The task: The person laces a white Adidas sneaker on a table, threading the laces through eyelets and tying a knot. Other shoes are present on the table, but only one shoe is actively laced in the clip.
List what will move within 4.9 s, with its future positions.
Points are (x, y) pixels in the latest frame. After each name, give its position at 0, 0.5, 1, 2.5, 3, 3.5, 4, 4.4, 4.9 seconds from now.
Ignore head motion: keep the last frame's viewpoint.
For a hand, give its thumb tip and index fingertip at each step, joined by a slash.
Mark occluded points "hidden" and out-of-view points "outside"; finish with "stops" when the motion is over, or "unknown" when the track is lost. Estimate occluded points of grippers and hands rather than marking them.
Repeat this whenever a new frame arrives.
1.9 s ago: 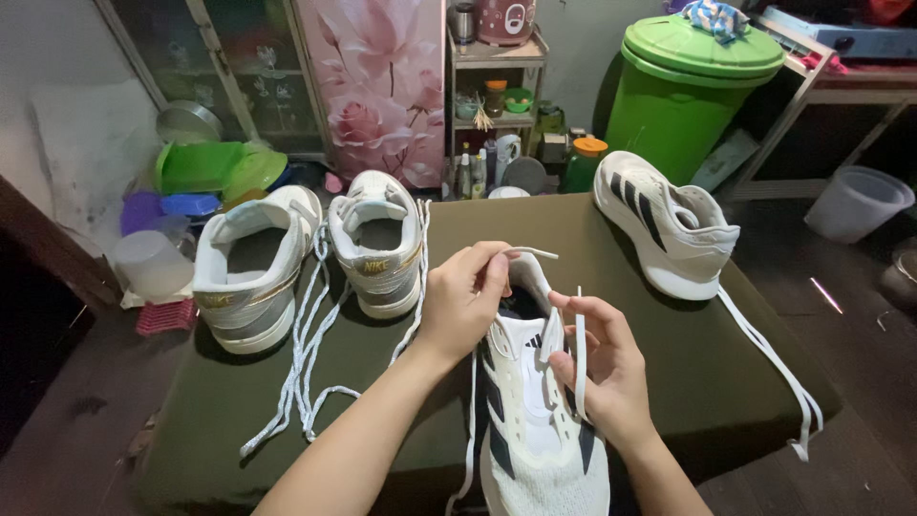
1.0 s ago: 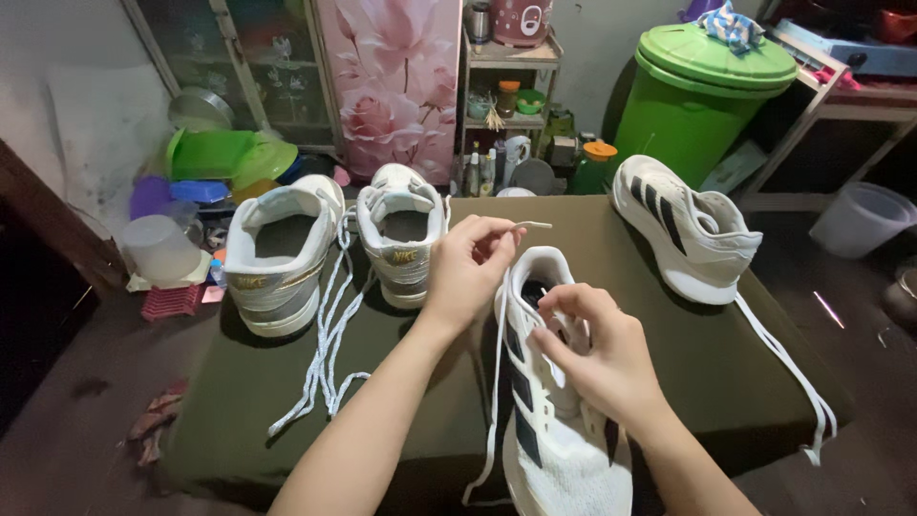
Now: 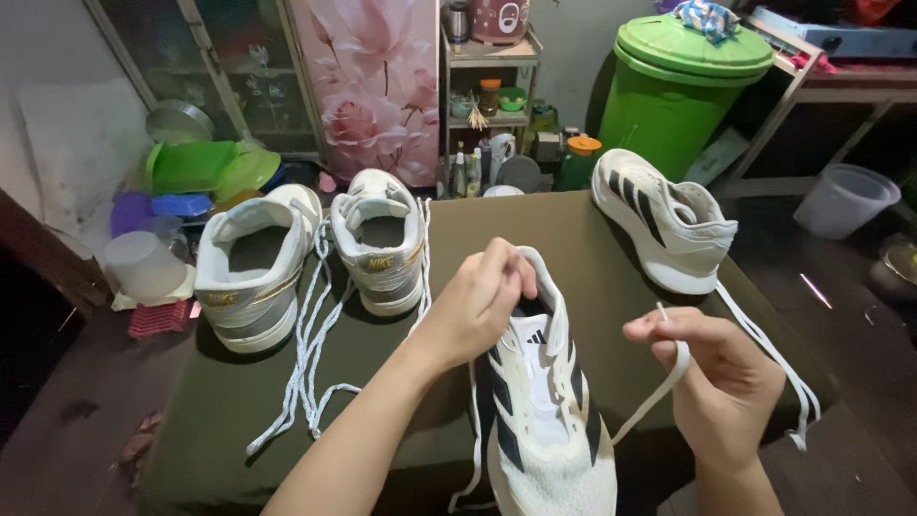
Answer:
white Adidas sneaker with black stripes: (543, 390) (548, 388) (555, 386) (561, 399) (555, 394) (554, 392) (549, 392) stops
flat white shoelace: (659, 390) (617, 380) (649, 402) (646, 467) (647, 467) (643, 467) (635, 466) (589, 436) (591, 438)
left hand: (518, 274)/(514, 272) (552, 334)/(535, 303) (508, 249)/(519, 269) (584, 417)/(588, 423) (573, 405)/(567, 408) (581, 424)/(571, 420) stops
right hand: (660, 344)/(662, 331) (610, 333)/(608, 322) (638, 361)/(637, 349) (610, 433)/(618, 422) (619, 430)/(623, 419) (615, 433)/(621, 423) (612, 441)/(626, 438) (605, 455)/(619, 455) (606, 454)/(620, 448)

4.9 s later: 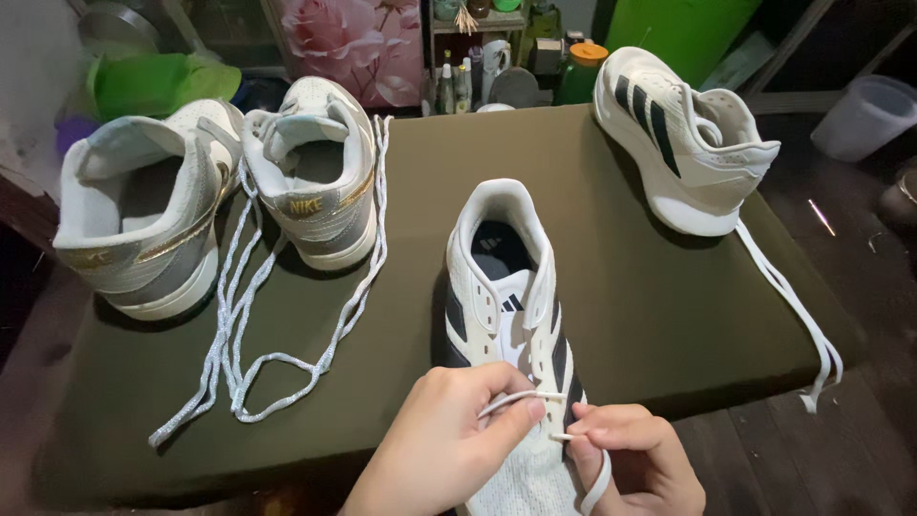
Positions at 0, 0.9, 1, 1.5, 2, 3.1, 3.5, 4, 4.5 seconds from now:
flat white shoelace: (559, 423) (553, 418) (553, 419) (539, 405) (551, 412) (554, 423) (520, 400) (545, 407) (538, 405)
left hand: (537, 412)/(528, 406) (536, 410)/(525, 404) (537, 411)/(526, 405) (534, 411)/(525, 407) (521, 420)/(527, 404) (519, 432)/(532, 407) (481, 368)/(509, 400) (526, 410)/(543, 385) (505, 380)/(499, 376)
right hand: (577, 435)/(594, 430) (570, 434)/(586, 431) (566, 435)/(582, 432) (553, 453)/(557, 446) (568, 429)/(576, 424) (555, 419)/(573, 398) (568, 450)/(543, 410) (602, 432)/(563, 397) (599, 431)/(567, 408)

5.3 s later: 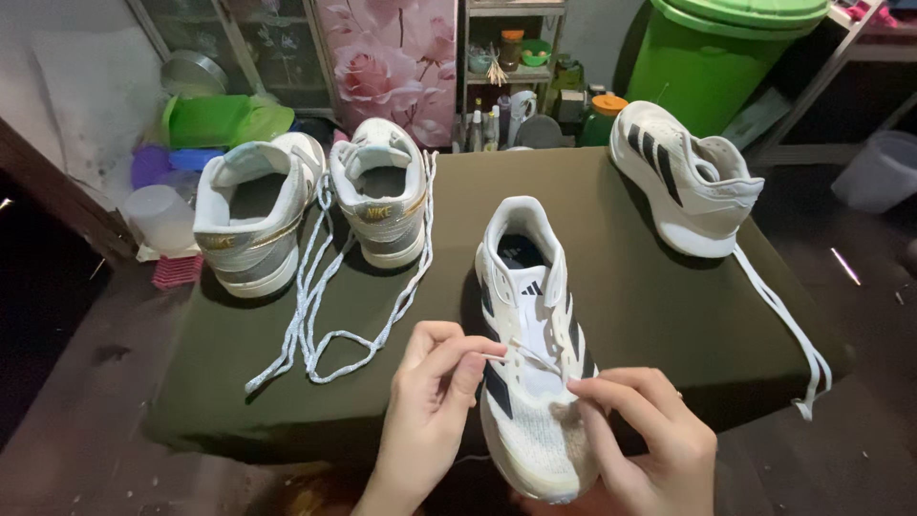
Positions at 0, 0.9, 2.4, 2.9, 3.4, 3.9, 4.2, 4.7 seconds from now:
flat white shoelace: (530, 358) (475, 390) (512, 384) (510, 377) (509, 377) (520, 379) (545, 360) (564, 368)
left hand: (479, 356)/(497, 354) (483, 387)/(471, 389) (519, 393)/(504, 388) (511, 389)/(513, 362) (513, 388)/(523, 355) (517, 393)/(516, 355) (546, 381)/(537, 353) (538, 349)/(534, 340)
right hand: (587, 408)/(580, 385) (535, 405)/(529, 375) (550, 387)/(535, 372) (542, 381)/(530, 370) (537, 388)/(528, 371) (554, 372)/(548, 365) (577, 357)/(575, 351) (621, 326)/(586, 332)

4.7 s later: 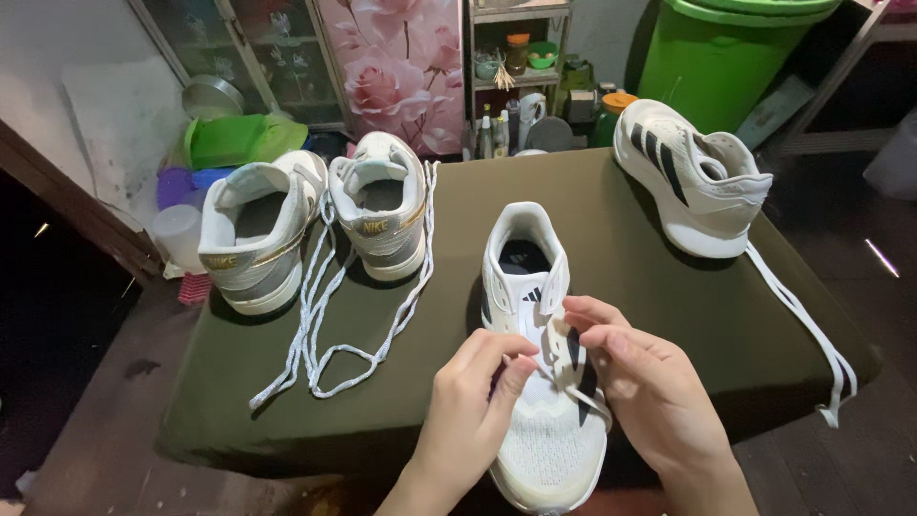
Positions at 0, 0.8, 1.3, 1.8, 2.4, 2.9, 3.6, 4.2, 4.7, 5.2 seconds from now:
flat white shoelace: (559, 381) (515, 370) (524, 369) (544, 363) (545, 365) (542, 364) (554, 376) (562, 389) (544, 344) (545, 283)
left hand: (531, 363)/(528, 353) (505, 349)/(516, 348) (519, 356)/(514, 346) (539, 348)/(521, 337) (538, 358)/(509, 335) (536, 358)/(512, 332) (540, 363)/(516, 322) (585, 502)/(566, 427) outside/(570, 429) outside/(574, 436)
right hand: (618, 336)/(583, 343) (540, 365)/(540, 343) (547, 359)/(552, 347) (565, 351)/(570, 340) (556, 352)/(567, 346) (551, 356)/(553, 349) (547, 354)/(542, 352) (561, 359)/(558, 359) (532, 243)/(532, 248) (557, 48)/(552, 58)

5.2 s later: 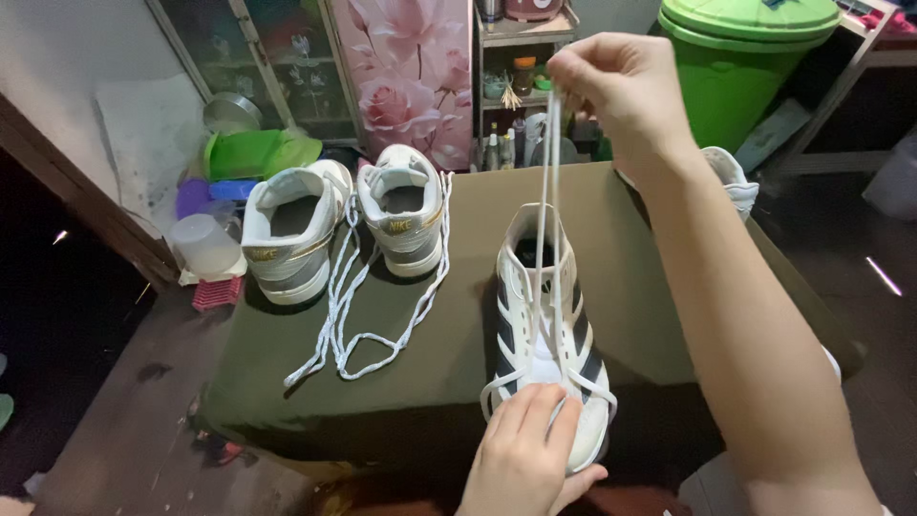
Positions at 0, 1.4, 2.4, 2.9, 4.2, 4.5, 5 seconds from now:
flat white shoelace: (549, 265) (551, 311) (544, 329) (545, 342) (582, 399) (546, 359) (526, 353)
left hand: (597, 490)/(574, 401) (583, 273)/(573, 268) (521, 481)/(509, 455) (520, 467)/(504, 444) outside/(693, 506) (496, 201)/(505, 176) (561, 432)/(544, 415)
right hand: (561, 63)/(556, 71) (571, 329)/(573, 303) (541, 326)/(534, 326) (540, 327)/(535, 328) (543, 327)/(537, 324) (544, 328)/(534, 327) (547, 342)/(538, 337)

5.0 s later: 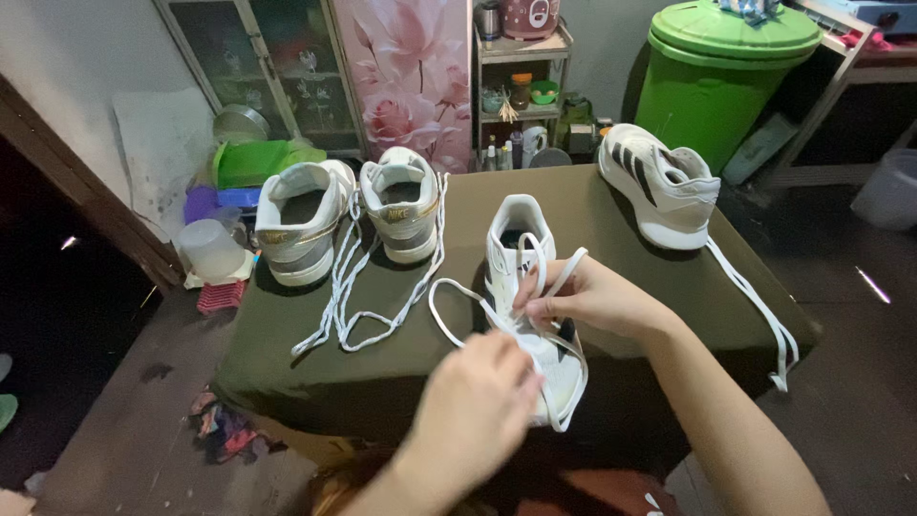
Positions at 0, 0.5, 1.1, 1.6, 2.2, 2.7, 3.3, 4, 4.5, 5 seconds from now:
flat white shoelace: (509, 322) (510, 323) (531, 275) (530, 295) (517, 315) (521, 313) (521, 316) (517, 318) (525, 274) (527, 240)
right hand: (527, 312)/(519, 308) (534, 281)/(528, 282) (549, 134)/(548, 139) (549, 187)/(565, 198) (546, 321)/(523, 306) (550, 318)/(518, 307) (540, 312)/(526, 305) (543, 311)/(525, 317) (534, 231)/(527, 235) (532, 147)/(529, 153)

